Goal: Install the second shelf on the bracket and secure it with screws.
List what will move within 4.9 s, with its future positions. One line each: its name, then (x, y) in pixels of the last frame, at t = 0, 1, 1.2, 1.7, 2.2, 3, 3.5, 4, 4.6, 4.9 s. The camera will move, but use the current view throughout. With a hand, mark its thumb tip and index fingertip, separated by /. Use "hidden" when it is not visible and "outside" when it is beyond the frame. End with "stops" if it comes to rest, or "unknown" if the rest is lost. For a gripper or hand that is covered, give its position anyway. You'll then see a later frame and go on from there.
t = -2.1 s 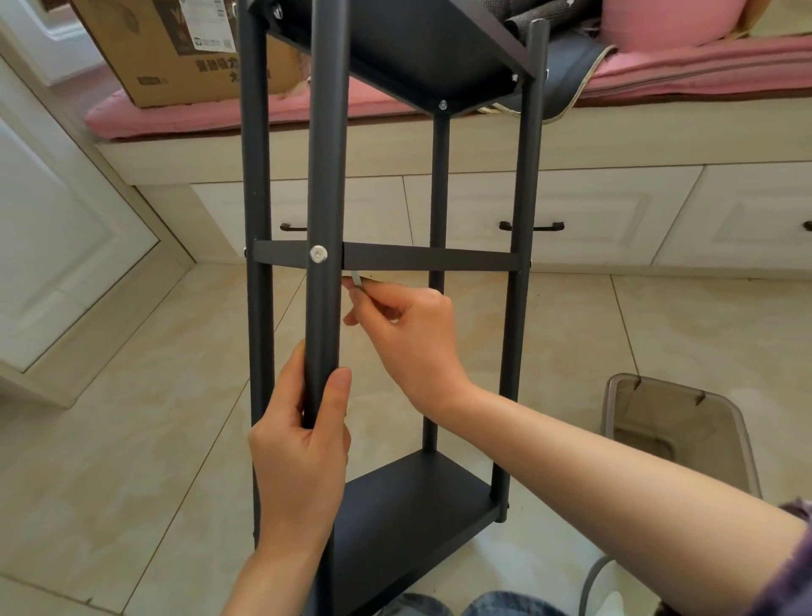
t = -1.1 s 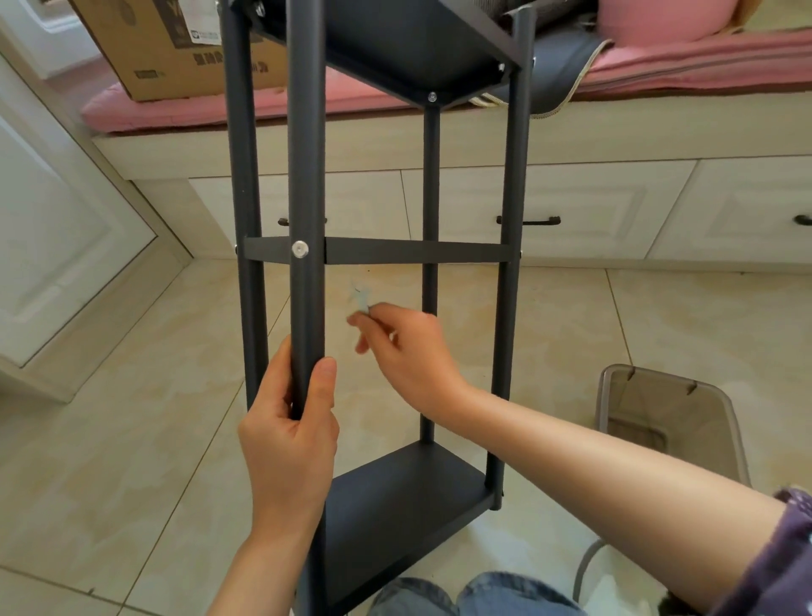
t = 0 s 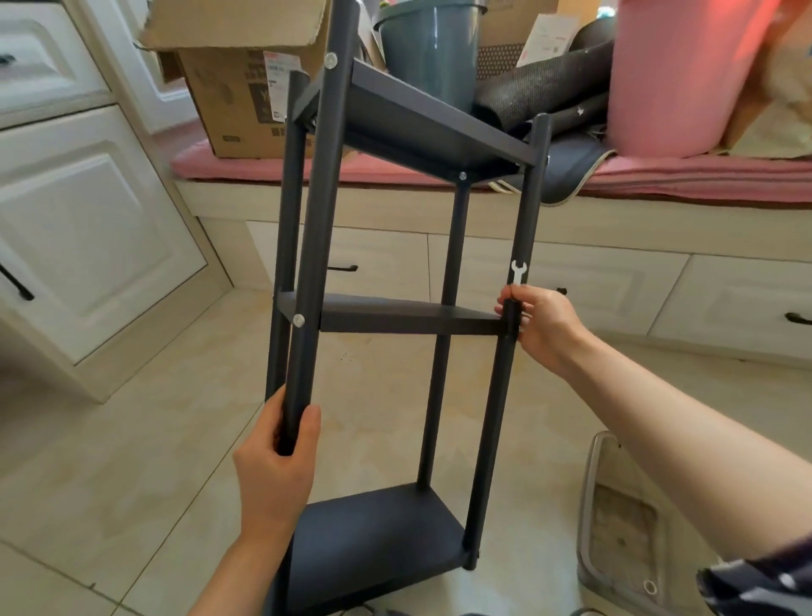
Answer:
black three-tier shelving unit: (393, 315) (412, 314) (413, 315) (413, 325) (449, 302) (441, 299) (431, 311) (441, 316) (449, 316) (450, 314)
small silver wrench: (518, 276) (521, 272) (520, 281) (516, 294) (487, 248) (449, 341) (423, 337) (415, 333) (416, 335) (409, 331)
left hand: (314, 410)/(310, 394) (316, 369)/(317, 383) (332, 374)/(299, 334) (516, 399)/(512, 396) (469, 350)/(468, 365) (414, 333)/(418, 367) (395, 350)/(404, 385) (407, 351)/(422, 381) (411, 350)/(431, 385) (412, 352)/(430, 379)
right hand: (507, 289)/(497, 296) (511, 290)/(495, 303) (506, 300)/(491, 313) (501, 307)/(484, 326) (475, 274)/(458, 297) (455, 359)/(446, 357) (430, 353)/(422, 355) (426, 344)/(413, 342) (424, 346)/(412, 341) (415, 340)/(406, 343)

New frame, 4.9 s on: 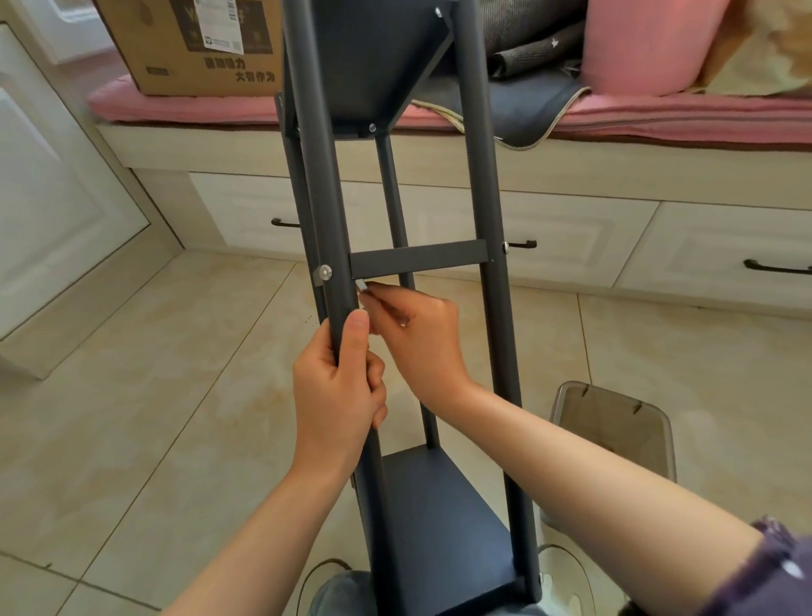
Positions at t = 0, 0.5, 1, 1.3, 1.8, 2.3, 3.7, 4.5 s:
black three-tier shelving unit: (403, 264) (414, 266) (416, 267) (410, 267) (411, 266) (423, 267) (439, 271) (443, 271)
small silver wrench: (363, 287) (385, 290) (408, 293) (392, 294) (376, 292) (380, 293) (413, 295) (407, 295)
left hand: (360, 309)/(383, 338) (367, 314)/(376, 357) (369, 314)/(377, 356) (363, 316)/(371, 356) (362, 316)/(374, 354) (376, 316)/(384, 355) (390, 314)/(407, 351) (392, 313)/(413, 349)
right hand: (369, 297)/(361, 301) (364, 294)/(367, 312) (408, 311)/(395, 306) (399, 301)/(384, 298) (377, 298)/(370, 305) (371, 304)/(374, 314) (409, 296)/(399, 322) (398, 298)/(391, 314)

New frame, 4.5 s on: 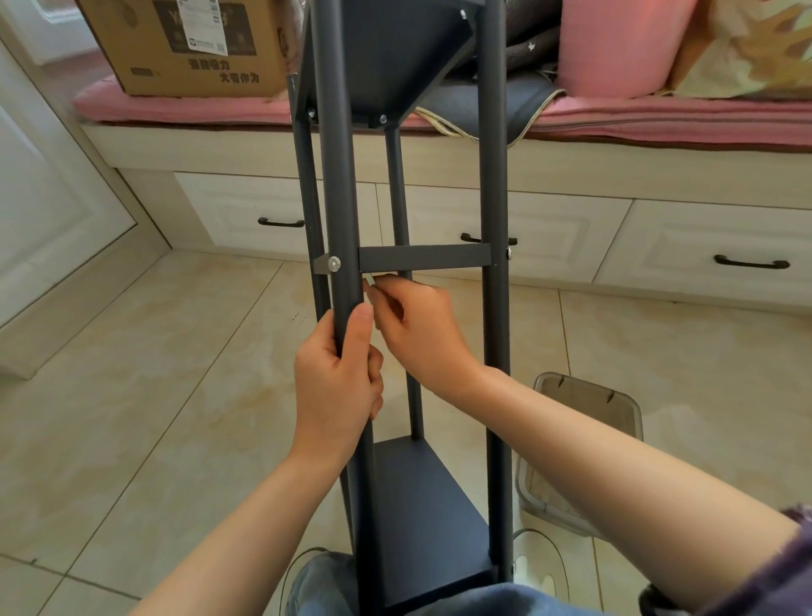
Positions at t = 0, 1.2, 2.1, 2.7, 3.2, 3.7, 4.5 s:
black three-tier shelving unit: (409, 260) (416, 268) (433, 273) (444, 277) (425, 277) (397, 256) (393, 282)
small silver wrench: (369, 281) (389, 308) (565, 437) (562, 455) (560, 471) stops
left hand: (362, 301)/(380, 333) (369, 313)/(375, 350) (377, 314)/(384, 354) (387, 317)/(388, 360) (403, 347)/(391, 370) (374, 334)/(370, 355) (423, 404)/(413, 403)
right hand: (370, 289)/(364, 304) (396, 328)/(386, 336) (581, 464)/(576, 481) (565, 390)/(555, 408) (565, 146)/(540, 183) (482, 180)/(495, 160) (509, 243)/(512, 215)

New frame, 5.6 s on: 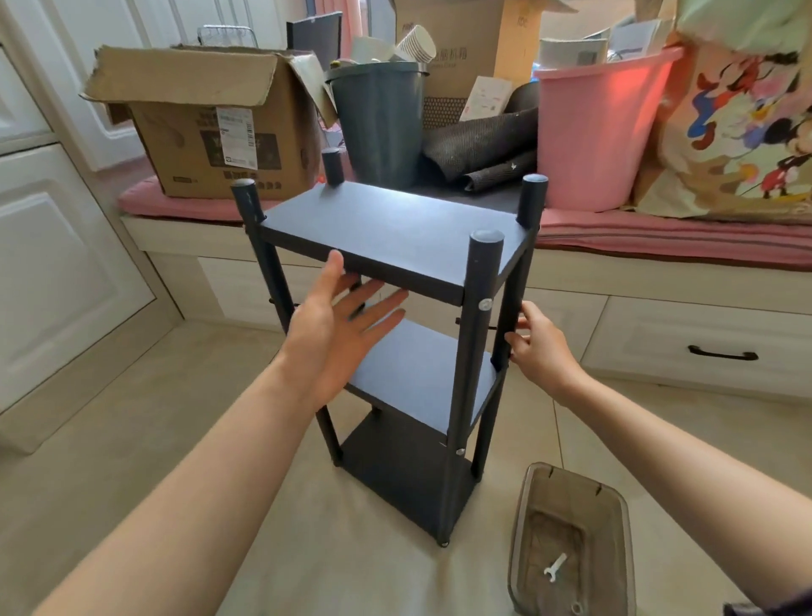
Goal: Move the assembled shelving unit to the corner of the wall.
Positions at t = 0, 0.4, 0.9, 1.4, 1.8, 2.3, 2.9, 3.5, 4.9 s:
black three-tier shelving unit: (403, 356) (404, 288) (392, 238) (393, 222) (398, 230) (391, 202) outside hidden outside
left hand: (342, 252)/(370, 259) (367, 235)/(387, 231) (363, 249)/(363, 261) (260, 133)/(265, 134) (303, 188)/(300, 221) (286, 185)/(291, 202) outside unknown
right hand: (510, 334)/(507, 306) (506, 313)/(502, 299) (539, 253)/(525, 264) (520, 228)/(510, 239) (515, 226)/(501, 256) (501, 211)/(496, 215) outside unknown

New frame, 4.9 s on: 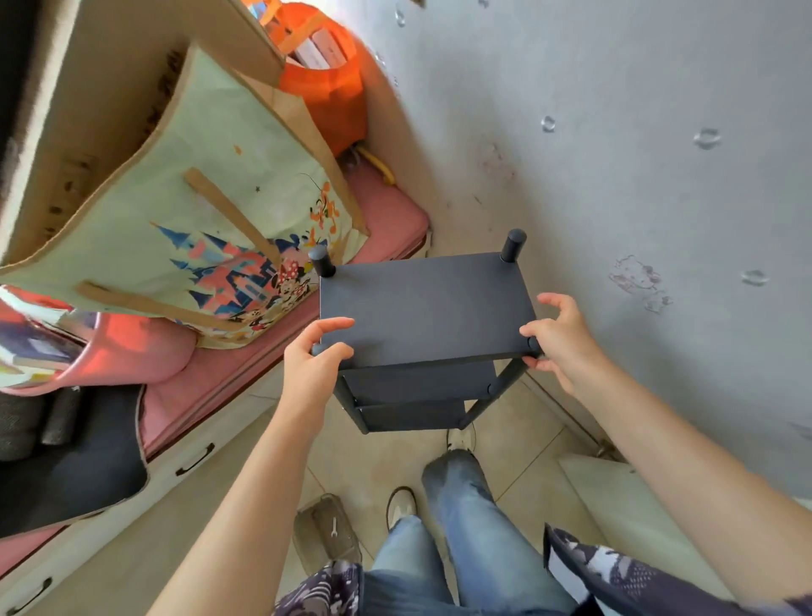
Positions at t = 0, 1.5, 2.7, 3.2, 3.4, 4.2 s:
black three-tier shelving unit: (425, 340) (448, 305) (452, 282) (462, 267) (463, 266) (453, 267)
left hand: (346, 352)/(352, 320) (388, 316)/(395, 290) (396, 271)/(395, 259) (410, 248)/(410, 237) (413, 249)/(413, 239) (432, 271)/(422, 267)
right hand: (525, 330)/(535, 295) (496, 347)/(501, 323) (516, 281)/(512, 284) (523, 276)/(520, 277) (523, 273)/(524, 276) (503, 279)/(503, 286)

